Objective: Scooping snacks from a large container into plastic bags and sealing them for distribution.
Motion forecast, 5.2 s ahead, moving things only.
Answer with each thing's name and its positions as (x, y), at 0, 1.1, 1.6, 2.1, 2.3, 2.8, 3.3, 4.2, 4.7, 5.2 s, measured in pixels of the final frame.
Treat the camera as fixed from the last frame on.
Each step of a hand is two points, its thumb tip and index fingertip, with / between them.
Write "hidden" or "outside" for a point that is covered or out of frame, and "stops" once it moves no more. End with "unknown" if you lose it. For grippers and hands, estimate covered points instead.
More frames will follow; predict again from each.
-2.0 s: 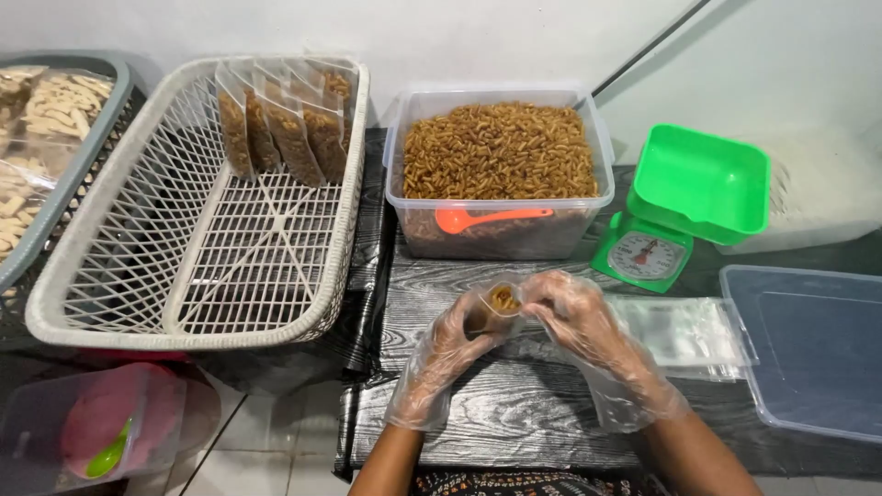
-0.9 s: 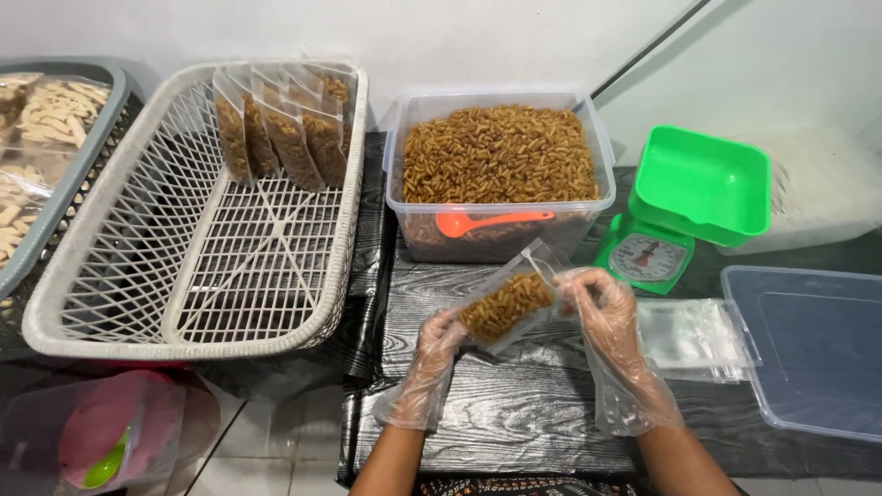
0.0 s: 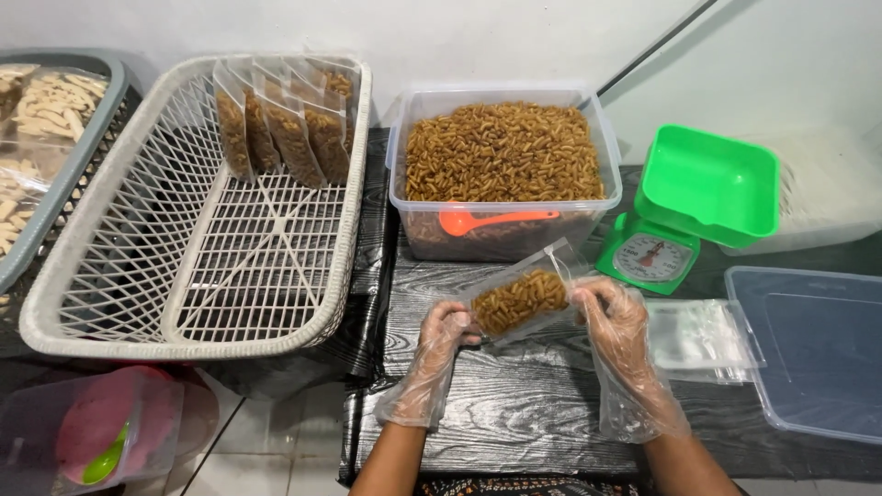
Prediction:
clear plastic bag filled with brown snacks: (520, 300) (532, 299) (491, 330) (485, 329) (482, 327) (475, 317) (473, 313) (468, 306) stops
orange plastic scoop: (484, 219) (484, 219) (484, 219) (484, 219) (484, 219) (472, 208) (440, 203) (521, 196) (500, 176) (486, 227)
left hand: (464, 311)/(462, 305) (481, 319)/(472, 310) (508, 361)/(488, 301) (511, 363)/(500, 322) (495, 355)/(487, 301) (490, 346)/(481, 294) (487, 343)/(477, 290) (487, 334)/(481, 308) (486, 331)/(476, 301) (484, 332)/(477, 301)
right hand: (570, 287)/(567, 300) (557, 295)/(561, 302) (508, 320)/(514, 325) (517, 184)/(514, 177) (516, 197)/(515, 198) (511, 182)/(513, 189) (496, 153)/(477, 170) (567, 169)/(556, 170) (564, 152)/(554, 153) (557, 201)/(545, 219)

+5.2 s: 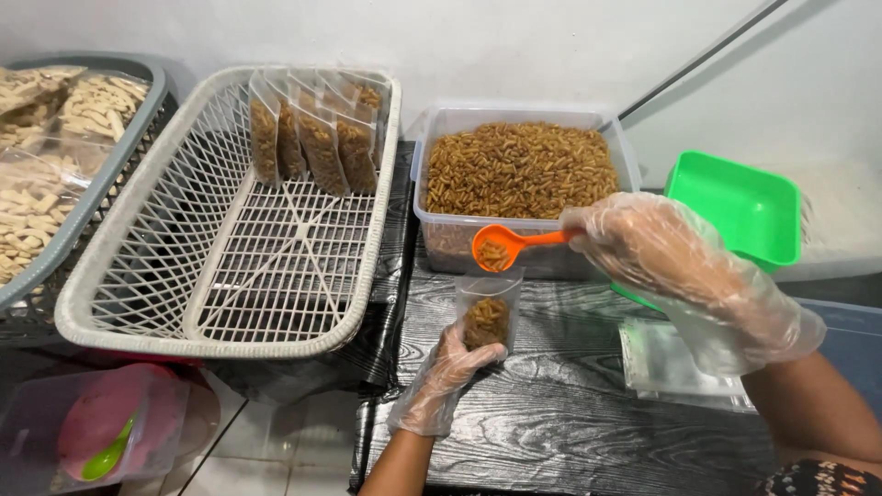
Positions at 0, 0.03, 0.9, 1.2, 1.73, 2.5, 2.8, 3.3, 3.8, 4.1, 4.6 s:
orange plastic scoop: (518, 242) (518, 242) (506, 215) (484, 192) (497, 220) (520, 184) (514, 213) (506, 246) (504, 266) (505, 224) (494, 227)
left hand: (504, 346)/(496, 315) (504, 346)/(496, 314) (521, 336)/(501, 317) (524, 346)/(507, 317) (522, 352)/(508, 314) (524, 335)/(501, 313) (502, 344)/(489, 311) (502, 345)/(495, 317) (503, 344)/(498, 313) (502, 346)/(490, 305) (525, 356)/(514, 316)
right hand: (590, 221)/(580, 238) (588, 226)/(590, 241) (576, 239)/(566, 231) (529, 192)/(525, 192) (539, 204)/(529, 201) (578, 172)/(564, 164) (583, 194)/(567, 191) (574, 242)/(560, 240) (615, 266)/(553, 259) (606, 227)/(572, 222) (539, 193)/(537, 189)

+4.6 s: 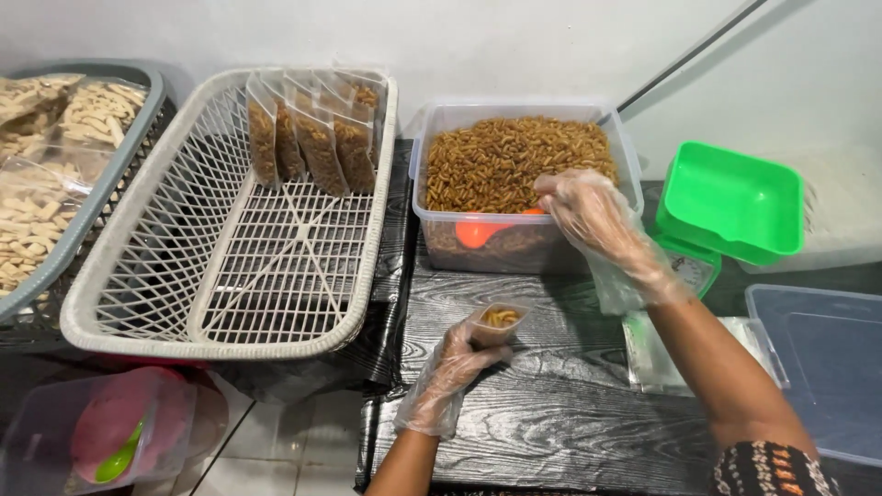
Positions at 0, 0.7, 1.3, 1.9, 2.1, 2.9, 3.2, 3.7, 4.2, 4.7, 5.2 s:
clear plastic bag filled with brown snacks: (495, 327) (543, 329) (793, 166) (749, 215) (750, 212) (746, 211) (746, 211) (763, 176) (720, 206) (533, 334) (540, 353)
left hand: (529, 356)/(517, 317) (517, 358)/(509, 326) (515, 347)/(510, 323) (511, 345)/(508, 323) (510, 345)/(508, 324) (511, 345)/(508, 324) (512, 344)/(508, 324) (509, 346)/(506, 323) (508, 346)/(505, 323) (519, 362)/(520, 316) (554, 342)/(539, 306)
right hand: (540, 193)/(538, 189) (575, 314)/(570, 311) outside (789, 247)/(785, 242) (788, 251)/(780, 249) (784, 273)/(812, 245) (780, 267)/(806, 251) (831, 165)/(827, 165) (838, 171)/(829, 176) (570, 310)/(566, 308) (561, 321)/(558, 316)

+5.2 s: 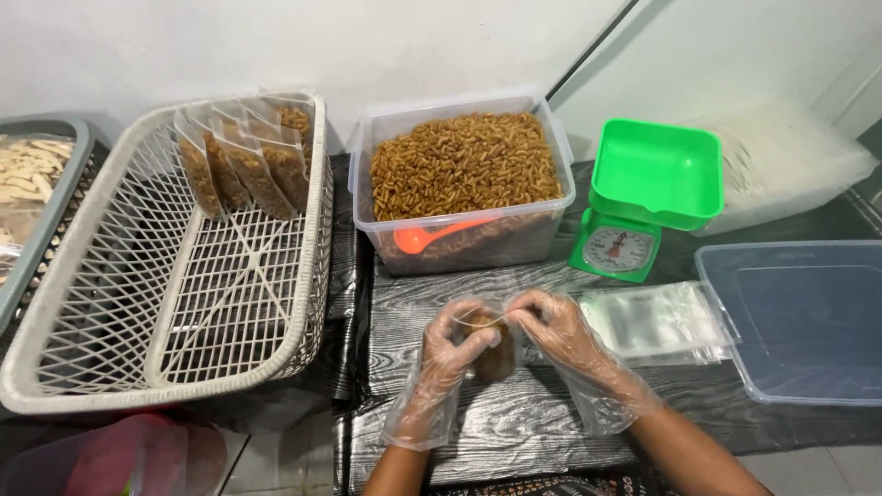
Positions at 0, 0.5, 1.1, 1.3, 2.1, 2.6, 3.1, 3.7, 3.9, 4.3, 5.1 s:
clear plastic bag filled with brown snacks: (492, 344) (502, 363) (500, 364) (498, 364) (499, 364) (501, 368) (503, 372) (500, 363) (491, 362) (480, 373) (173, 193)
left hand: (498, 332)/(481, 300) (498, 335)/(491, 323) (483, 335)/(490, 330) (480, 332)/(489, 331) (479, 330)/(483, 336) (484, 337)/(490, 339) (492, 341)/(493, 348) (510, 373)/(495, 319) (502, 368)/(486, 317) (487, 374)/(477, 321) (135, 309)/(74, 279)
right hand: (507, 310)/(504, 306) (517, 320)/(516, 328) (513, 326)/(511, 337) (514, 326)/(511, 336) (512, 329)/(513, 338) (508, 337)/(508, 343) (507, 339)/(513, 348) (515, 314)/(515, 325) (510, 318)/(503, 322) (493, 338)/(484, 343) (173, 162)/(188, 174)

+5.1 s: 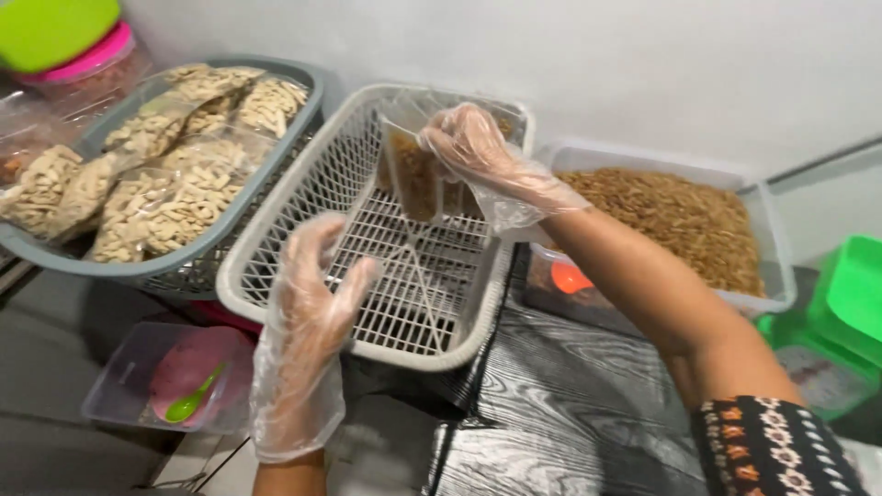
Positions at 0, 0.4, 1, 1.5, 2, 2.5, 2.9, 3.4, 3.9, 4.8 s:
clear plastic bag: hidden hidden hidden hidden (863, 470) (863, 470) (840, 460) (731, 423) (690, 426) (668, 416)
left hand: (381, 263)/(344, 218) (383, 266)/(359, 234) (381, 266)/(356, 234) (673, 417)/(680, 377) (776, 490)/(767, 416) outside/(797, 405) outside/(778, 390) (754, 466)/(738, 368) (746, 460)/(724, 384) (682, 442)/(700, 377)
right hand: (425, 138)/(428, 152) (414, 142)/(418, 133) (573, 212)/(560, 198) outside outside outside (876, 495)/outside (744, 450)/(738, 433) (721, 443)/(721, 424) (694, 427)/(696, 432)

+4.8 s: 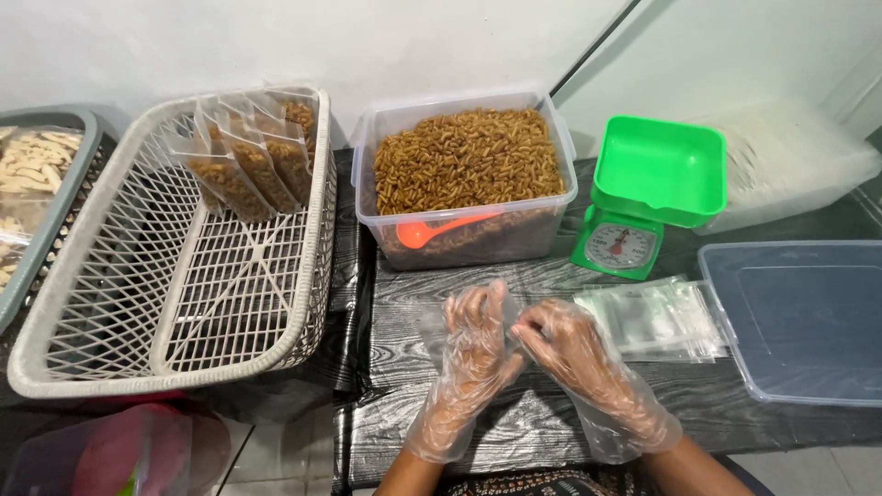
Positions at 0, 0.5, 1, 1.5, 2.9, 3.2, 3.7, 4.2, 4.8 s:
orange plastic scoop: (438, 229) (438, 229) (438, 229) (438, 229) (439, 210) (441, 184) (424, 171) (408, 198) (419, 195)
clear plastic bag: (489, 327) (495, 328) (454, 307) (392, 276) (391, 243) stops
left hand: (519, 342)/(498, 284) (517, 353)/(505, 295) (491, 305)/(461, 283) (424, 269)/(374, 245) (424, 239)/(378, 211) (423, 229)/(379, 206) stops
right hand: (512, 327)/(516, 330) (509, 326)/(518, 320) (472, 293)/(484, 290) (459, 224)/(455, 207) (460, 201)/(454, 199) (466, 173)/(475, 174) (455, 157)/(467, 162) (439, 199)/(466, 211) (444, 191)/(453, 193)

